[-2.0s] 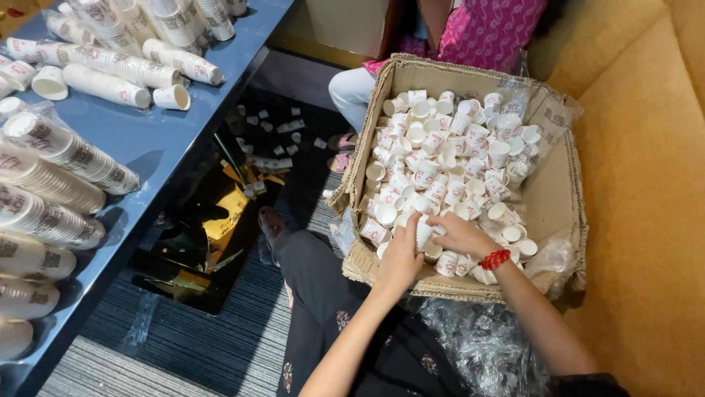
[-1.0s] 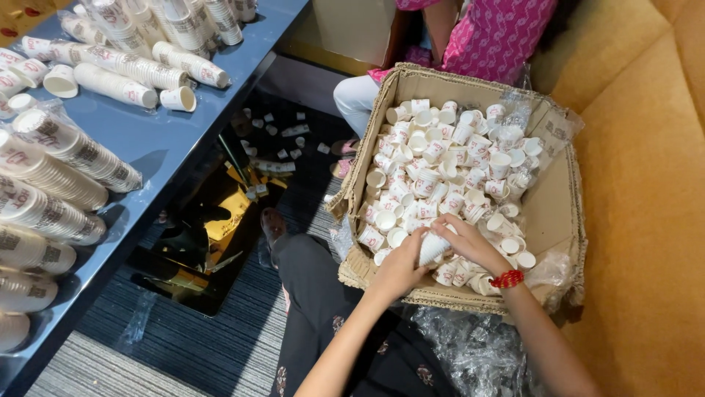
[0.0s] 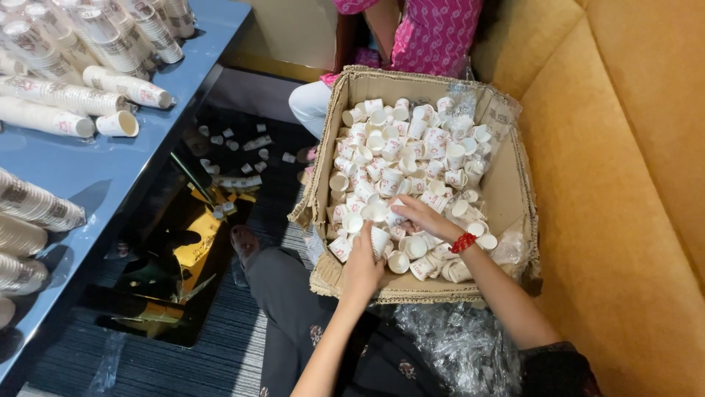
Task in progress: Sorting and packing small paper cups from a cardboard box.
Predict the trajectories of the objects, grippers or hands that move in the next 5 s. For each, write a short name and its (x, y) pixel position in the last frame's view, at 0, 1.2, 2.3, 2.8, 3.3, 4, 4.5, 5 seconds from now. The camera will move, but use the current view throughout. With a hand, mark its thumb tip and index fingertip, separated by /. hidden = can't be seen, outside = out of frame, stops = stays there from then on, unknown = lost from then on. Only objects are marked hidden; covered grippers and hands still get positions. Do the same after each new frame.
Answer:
stack of white paper cups: (378, 239) (378, 242) (363, 241) (374, 240) (393, 240) (397, 236) (362, 225) (359, 224)
left hand: (382, 260)/(370, 220) (383, 264)/(361, 222) (383, 255)/(352, 221) (377, 259)/(366, 216) (381, 268)/(400, 218) (388, 267)/(387, 212) (379, 245)/(346, 202) (376, 241)/(342, 206)
right hand: (392, 212)/(388, 207) (397, 235)/(372, 227) (391, 273)/(375, 247) (400, 212)/(399, 210) (402, 235)/(395, 232) (395, 194)/(386, 183) (400, 183)/(395, 176) (384, 260)/(377, 239)

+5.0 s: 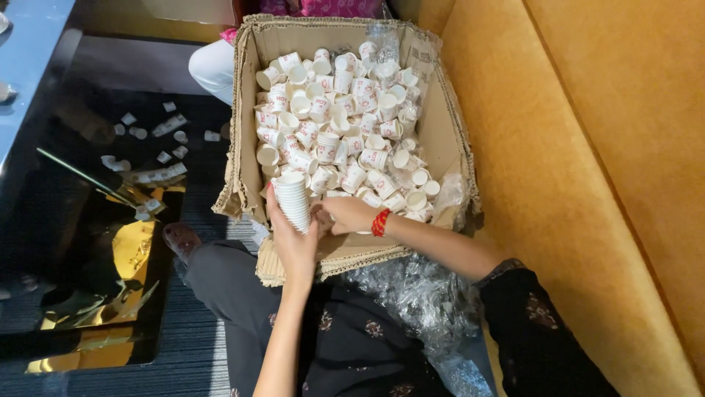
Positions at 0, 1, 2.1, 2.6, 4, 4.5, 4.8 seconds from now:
stack of white paper cups: (292, 202) (318, 201) outside outside (328, 270) (287, 347) (321, 296)
clear plastic sleeve: hidden hidden hidden hidden (400, 269) (366, 236) (285, 229)
left hand: (315, 216)/(268, 186) (308, 214)/(284, 175) outside (19, 284)/outside (352, 290)/(335, 260) (332, 371)/(317, 308) (339, 333)/(340, 288)
right hand: (331, 230)/(319, 210) (343, 193)/(324, 166) (9, 313)/outside (57, 306)/(31, 279) (413, 262)/(413, 260) (386, 204)/(381, 190) (293, 220)/(292, 214)

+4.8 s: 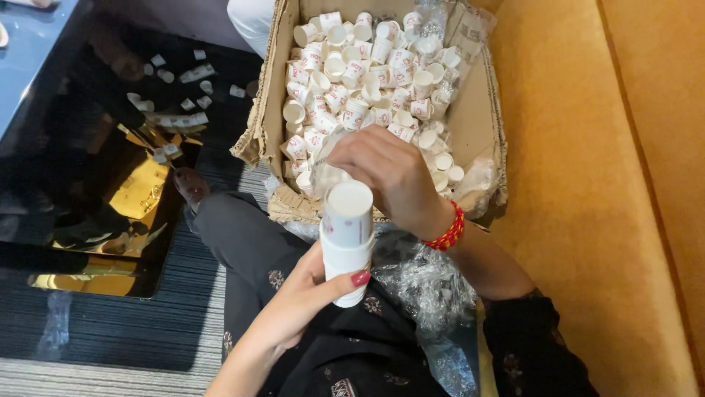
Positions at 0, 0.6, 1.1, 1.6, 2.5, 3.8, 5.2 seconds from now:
stack of white paper cups: (347, 245) (339, 244) (340, 255) (337, 256) (323, 235) (282, 219) (279, 210)
clear plastic sleeve: (331, 168) (302, 166) (310, 169) (294, 193) (292, 165) (243, 156) (251, 152)
left hand: (361, 280)/(365, 242) (350, 256)/(359, 235) (352, 271)/(357, 245) (342, 262)/(352, 245) (334, 246)/(333, 221) (267, 234)/(256, 204) (284, 216)/(258, 191)
right hand: (338, 161)/(341, 153) (332, 170)/(331, 163) (318, 167)/(321, 147) (325, 203)/(307, 189) (335, 191)/(329, 187) (309, 209)/(308, 185) (289, 197)/(291, 184)

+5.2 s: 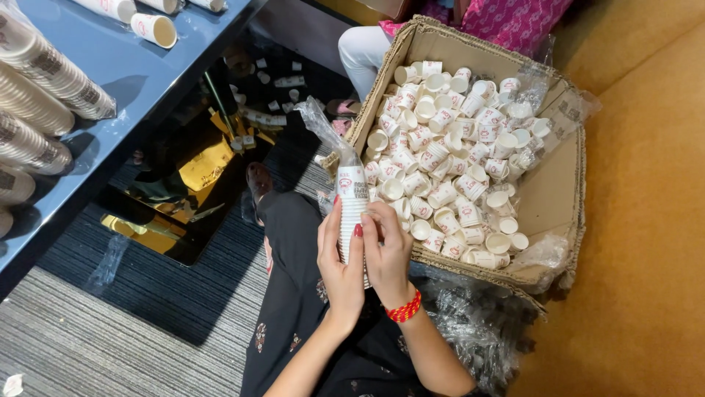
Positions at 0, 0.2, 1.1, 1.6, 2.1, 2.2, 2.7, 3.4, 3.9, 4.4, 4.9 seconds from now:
stack of white paper cups: (354, 226) (350, 234) (308, 350) (317, 352) (440, 298) (508, 283) (488, 187) (457, 192) (468, 249) (351, 323) (310, 313)
clear plastic sleeve: (344, 168) (340, 175) (291, 309) (313, 339) (436, 297) (507, 280) (489, 184) (457, 192) (469, 243) (350, 320) (305, 308)
left hand: (357, 232)/(339, 203) (352, 242)/(338, 218) (319, 323)/(314, 320) (332, 385)/(328, 383) (404, 267)/(400, 271) (448, 249)/(443, 251) (452, 174)/(442, 183) (415, 176)/(417, 174) (452, 263)/(443, 222) (349, 284)/(344, 278) (272, 268)/(279, 276)
right hand: (366, 216)/(370, 204) (368, 225)/(366, 220) (353, 299)/(349, 294) (372, 365)/(370, 366) (442, 267)/(439, 265) (487, 253)/(482, 250) (443, 217)/(456, 194) (445, 211)/(440, 199) (461, 246)/(459, 234) (360, 255)/(353, 265) (338, 329)/(334, 275)

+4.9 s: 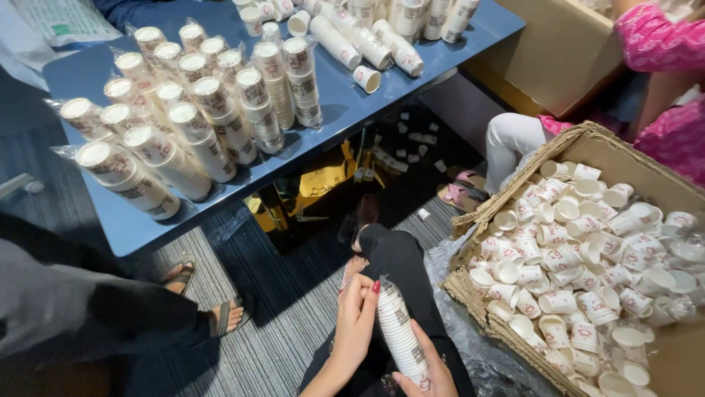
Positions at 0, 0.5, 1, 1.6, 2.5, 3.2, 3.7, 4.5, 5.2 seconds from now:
stack of white paper cups: (402, 336) (405, 321) (412, 210) (334, 70) (406, 117) stops
clear plastic sleeve: (400, 331) (403, 317) (412, 210) (334, 70) (406, 117) stops
stack of white paper cups: hidden hidden hidden hidden (491, 263) (507, 276) (499, 282) (499, 284) (502, 278)
left hand: (376, 285)/(377, 295) (370, 291)/(370, 278) (387, 240)/(381, 209) (340, 107)/(314, 98) (493, 281)/(507, 259) (514, 290)/(514, 262) (502, 302)/(504, 259) (502, 299)/(507, 268) (493, 297)/(508, 255)
right hand: (398, 373)/(413, 320) (405, 367)/(413, 319) (441, 333)/(440, 293) (402, 353)/(400, 325) (538, 265)/(551, 242) (520, 273)/(515, 274) (511, 281)/(511, 281) (518, 289)/(521, 281) (517, 273)/(510, 259)

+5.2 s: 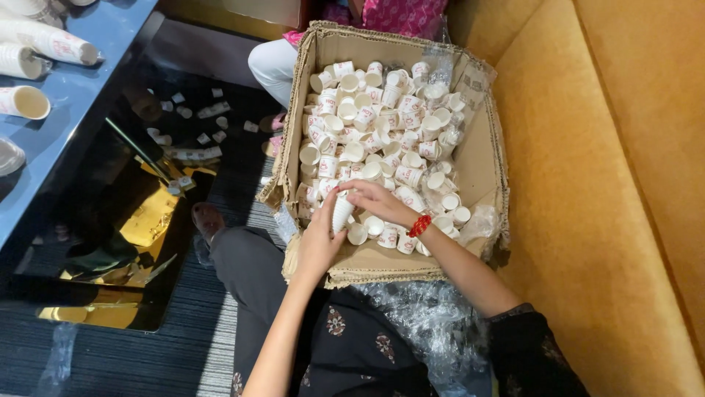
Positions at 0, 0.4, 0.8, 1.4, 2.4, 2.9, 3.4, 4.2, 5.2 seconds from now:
stack of white paper cups: (342, 212) (327, 214) (326, 214) (326, 213) (326, 213) (345, 218) (339, 214) (336, 214) (330, 210)
left hand: (346, 232)/(332, 189) (337, 227)/(315, 196) (336, 227)/(313, 196) (338, 223)/(311, 195) (340, 223)/(311, 196) (343, 240)/(332, 194) (339, 236)/(328, 190) (340, 233)/(326, 190) (343, 224)/(316, 182)
right hand: (350, 199)/(339, 189) (347, 229)/(343, 213) (358, 228)/(354, 226) (356, 227)/(354, 227) (375, 222)/(368, 220) (357, 200)/(351, 187) (366, 219)/(363, 212) (362, 190)/(356, 179) (355, 212)/(346, 198)

